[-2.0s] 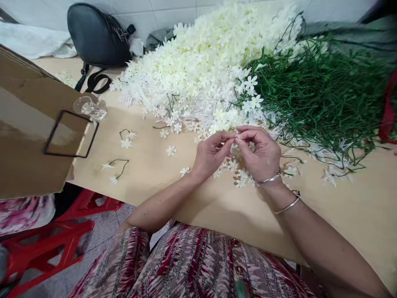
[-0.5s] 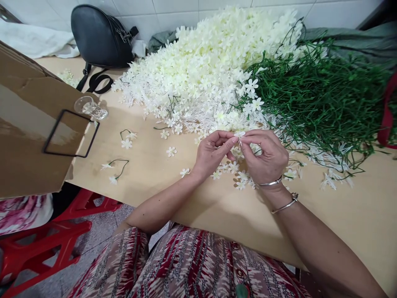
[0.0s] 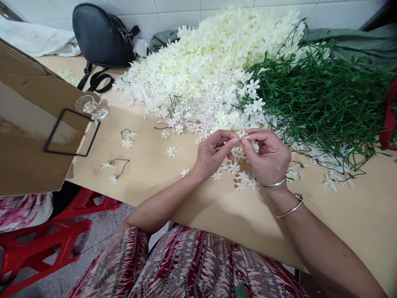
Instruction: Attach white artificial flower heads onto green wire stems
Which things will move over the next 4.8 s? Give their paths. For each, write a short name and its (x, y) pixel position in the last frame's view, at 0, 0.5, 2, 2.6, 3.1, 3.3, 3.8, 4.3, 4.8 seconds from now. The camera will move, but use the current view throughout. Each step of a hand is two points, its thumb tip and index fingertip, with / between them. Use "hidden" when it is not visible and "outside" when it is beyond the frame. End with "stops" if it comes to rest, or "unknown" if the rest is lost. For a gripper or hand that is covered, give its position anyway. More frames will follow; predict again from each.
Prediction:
white artificial flower head: (242, 135) (241, 134) (245, 137) (258, 131) (245, 138) (239, 136) stops
left hand: (244, 139)/(236, 143) (243, 137)/(236, 142) (248, 137)/(240, 144) (226, 146)/(233, 129) (246, 142)/(243, 138) (245, 140)/(238, 139) (238, 135)/(235, 137) (237, 132)/(233, 134) (230, 130)/(230, 131)
right hand: (242, 139)/(243, 141) (245, 137)/(243, 138) (239, 141)/(247, 142) (257, 132)/(257, 134) (245, 139)/(251, 140) (237, 139)/(243, 140) (237, 138)/(245, 137) (237, 140)/(241, 137) (241, 136)/(245, 139)

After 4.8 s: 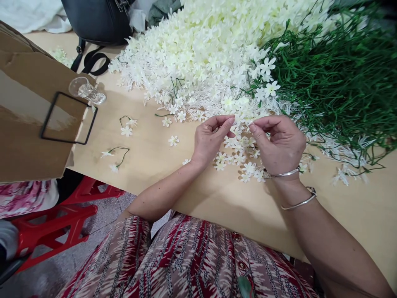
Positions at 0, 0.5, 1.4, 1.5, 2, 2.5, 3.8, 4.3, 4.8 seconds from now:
left hand: (236, 117)/(235, 119) (244, 125)/(245, 125) (252, 128)/(247, 128) (253, 129)/(248, 129) (255, 128)/(244, 128) (254, 123)/(243, 128) (255, 129)/(246, 129) (255, 127)/(241, 127) (254, 128)/(245, 132)
right hand: (249, 124)/(252, 127) (243, 128)/(247, 130) (247, 124)/(251, 126) (249, 123)/(252, 127) (245, 125)/(248, 126) (248, 124)/(254, 126) (247, 125)/(249, 121) (244, 129)/(246, 128) (245, 133)/(247, 131)

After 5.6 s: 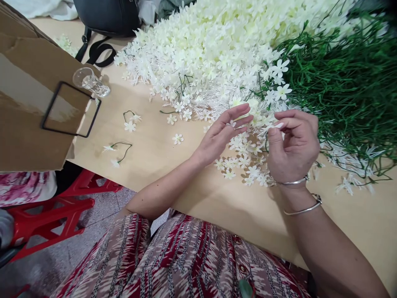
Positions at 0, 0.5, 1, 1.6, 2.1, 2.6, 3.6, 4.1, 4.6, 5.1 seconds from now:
white artificial flower head: (274, 127) (287, 121) (269, 127) (266, 126) (266, 125) (268, 124) (268, 136) (263, 139) (264, 140) (256, 141)
green wire stem: hidden hidden hidden hidden hidden outside (242, 131) (241, 135) (242, 135) (233, 143)
flat white petal piece: (233, 124) (217, 124) hidden hidden hidden hidden hidden hidden hidden hidden
left hand: (237, 124)/(253, 106) (223, 115)/(235, 102) (219, 95)/(229, 87) (243, 87)/(243, 82) (293, 49)/(306, 44) (297, 21)/(309, 29) (259, 131)/(245, 132) (261, 140)/(252, 139) (264, 142)/(252, 140) (261, 138)/(247, 141)
right hand: (269, 128)/(270, 130) (289, 119)/(292, 122) (266, 126)/(267, 125) (265, 124)/(262, 124) (265, 123)/(262, 124) (266, 124)/(264, 124) (263, 134)/(263, 131) (258, 140)/(260, 135) (260, 140)/(261, 135) (255, 141)/(253, 139)

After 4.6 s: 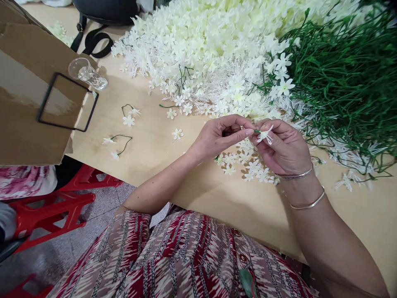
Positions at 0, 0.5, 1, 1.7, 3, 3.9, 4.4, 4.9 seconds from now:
white artificial flower head: (265, 135) (257, 137) (255, 133) (258, 130) (241, 122) hidden hidden hidden
green wire stem: (243, 130) (234, 138) (232, 145) (235, 146) (237, 138) (205, 101) (206, 106) (206, 106)
white artificial flower head: hidden hidden hidden hidden hidden (276, 118) (258, 119) (264, 118)
left hand: (265, 138)/(253, 136) (262, 134)/(248, 136) (259, 134)/(250, 137) (260, 128)/(248, 134) (245, 111)/(243, 114) (227, 113)/(229, 94) (250, 122)/(251, 121) (250, 117)/(237, 122)
right hand: (261, 135)/(262, 131) (256, 136)/(254, 135) (253, 133)/(253, 132) (254, 130)/(255, 127) (264, 123)/(267, 119) (278, 123)/(284, 113) (264, 123)/(266, 120) (268, 115)/(263, 118)

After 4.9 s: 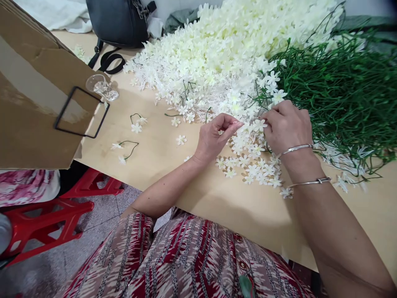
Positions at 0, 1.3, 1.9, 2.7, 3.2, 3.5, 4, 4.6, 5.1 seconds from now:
green wire stem: (207, 113) (207, 113) (207, 113) (207, 113) (217, 122) (225, 130) (239, 132) (240, 136) hidden
white artificial flower head: (261, 125) (252, 129) (249, 127) (258, 129) (253, 130) (256, 131) (257, 135) (256, 138) (249, 141)
left hand: (247, 123)/(236, 128) (246, 133)/(250, 128) (247, 130)/(242, 121) (215, 113)/(204, 108) (219, 125)/(220, 126) (243, 129)/(238, 129) (247, 134)/(246, 134) (247, 135)/(247, 137) (251, 141)/(242, 142)
right hand: (264, 122)/(260, 125) (247, 133)/(257, 129) (244, 133)/(249, 124) (252, 129)/(261, 130) (249, 128)/(256, 129) (254, 130)/(255, 127) (254, 134)/(254, 132) (252, 138)/(253, 135) (246, 140)/(249, 139)

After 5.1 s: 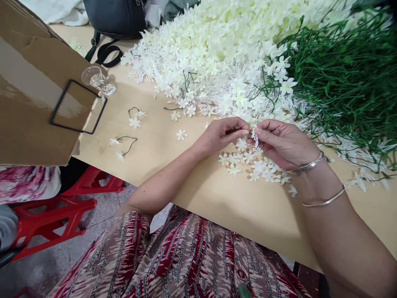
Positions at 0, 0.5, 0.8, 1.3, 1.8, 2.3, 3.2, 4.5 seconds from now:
white artificial flower head: hidden hidden hidden hidden hidden (190, 112) (91, 139) (91, 139)
green wire stem: hidden hidden hidden hidden hidden (188, 79) (100, 125) (100, 125)
white artificial flower head: (254, 135) (253, 134) (251, 135) (257, 129) (255, 130) (184, 58) (112, 126) (112, 126)
left hand: (257, 134)/(247, 136) (257, 135)/(247, 136) (256, 135)/(248, 135) (248, 131)/(248, 133) (255, 135)/(250, 136) (182, 70)/(186, 74) (192, 91)/(174, 77) (244, 111)/(253, 100)
right hand: (252, 133)/(254, 132) (250, 133)/(254, 133) (249, 133)/(253, 132) (254, 132)/(257, 127) (251, 136)/(256, 131) (274, 115)/(268, 119) (240, 137)/(240, 136) (262, 114)/(262, 109)

